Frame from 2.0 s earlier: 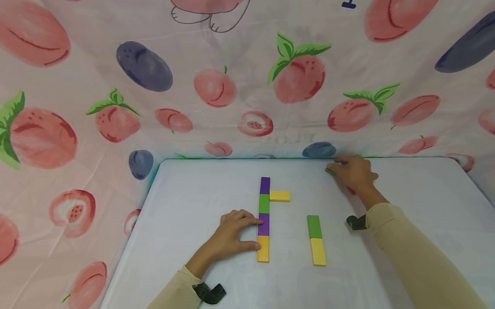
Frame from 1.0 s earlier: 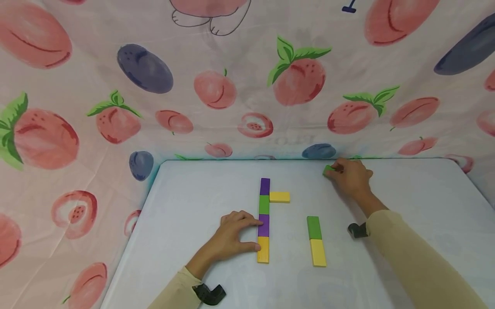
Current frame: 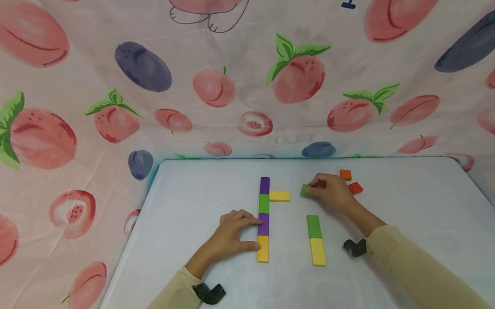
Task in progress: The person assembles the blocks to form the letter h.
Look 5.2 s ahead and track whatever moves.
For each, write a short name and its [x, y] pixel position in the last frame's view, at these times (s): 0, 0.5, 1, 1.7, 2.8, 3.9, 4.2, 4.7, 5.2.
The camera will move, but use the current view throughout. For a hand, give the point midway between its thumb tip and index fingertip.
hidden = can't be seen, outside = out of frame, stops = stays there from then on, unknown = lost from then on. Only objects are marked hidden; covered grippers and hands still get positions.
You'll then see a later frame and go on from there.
small green square block: [306, 191] [300, 197] [298, 198] stops
right hand: [307, 190] [303, 195] [299, 196] stops

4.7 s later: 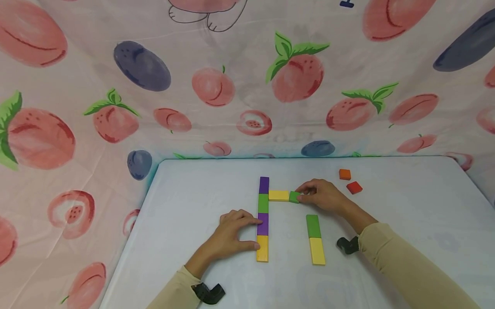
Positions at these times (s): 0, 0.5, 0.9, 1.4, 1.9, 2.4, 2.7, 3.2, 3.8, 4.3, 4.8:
small orange square block: [345, 174] [345, 174] [345, 174] [345, 174] [345, 174] [345, 174] [345, 174] [345, 174] [344, 174] [343, 177] [327, 184]
right hand: [298, 196] [298, 195] [298, 196] [298, 195] [298, 193] [313, 177] [337, 167] [348, 169] [347, 173] [348, 178] [331, 185]

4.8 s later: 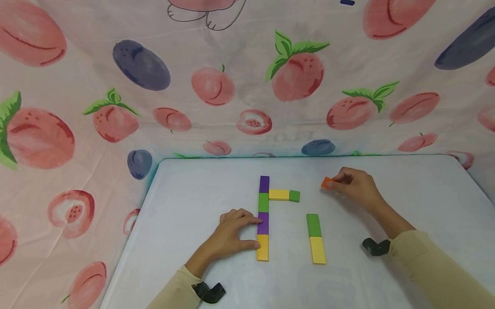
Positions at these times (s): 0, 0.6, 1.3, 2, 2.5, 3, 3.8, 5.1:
small orange square block: [327, 184] [313, 196] [307, 199] stops
right hand: [332, 184] [316, 195] [309, 196] stops

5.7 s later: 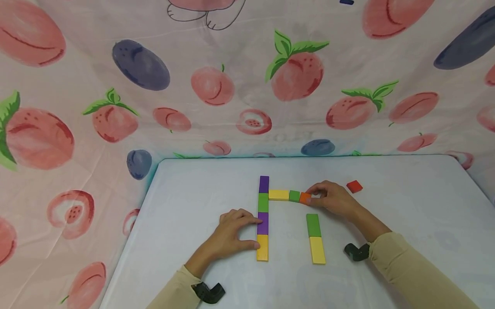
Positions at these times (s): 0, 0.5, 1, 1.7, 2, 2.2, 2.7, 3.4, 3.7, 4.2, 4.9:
right hand: [307, 198] [308, 198] [308, 198] [307, 198] [308, 198] [307, 198] [308, 198] [309, 194] [327, 178] [353, 182] [357, 189]

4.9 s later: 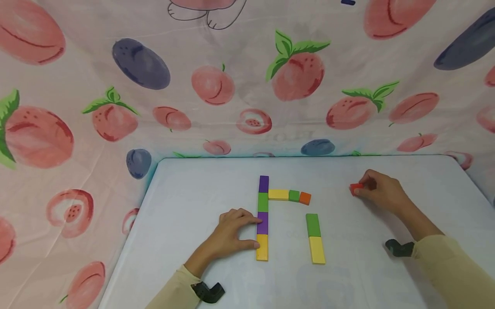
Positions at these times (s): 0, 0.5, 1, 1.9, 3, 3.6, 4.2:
small red square block: [356, 189] [341, 196] [323, 204] [311, 208] stops
right hand: [357, 189] [345, 196] [325, 202] [314, 206] [312, 199] stops

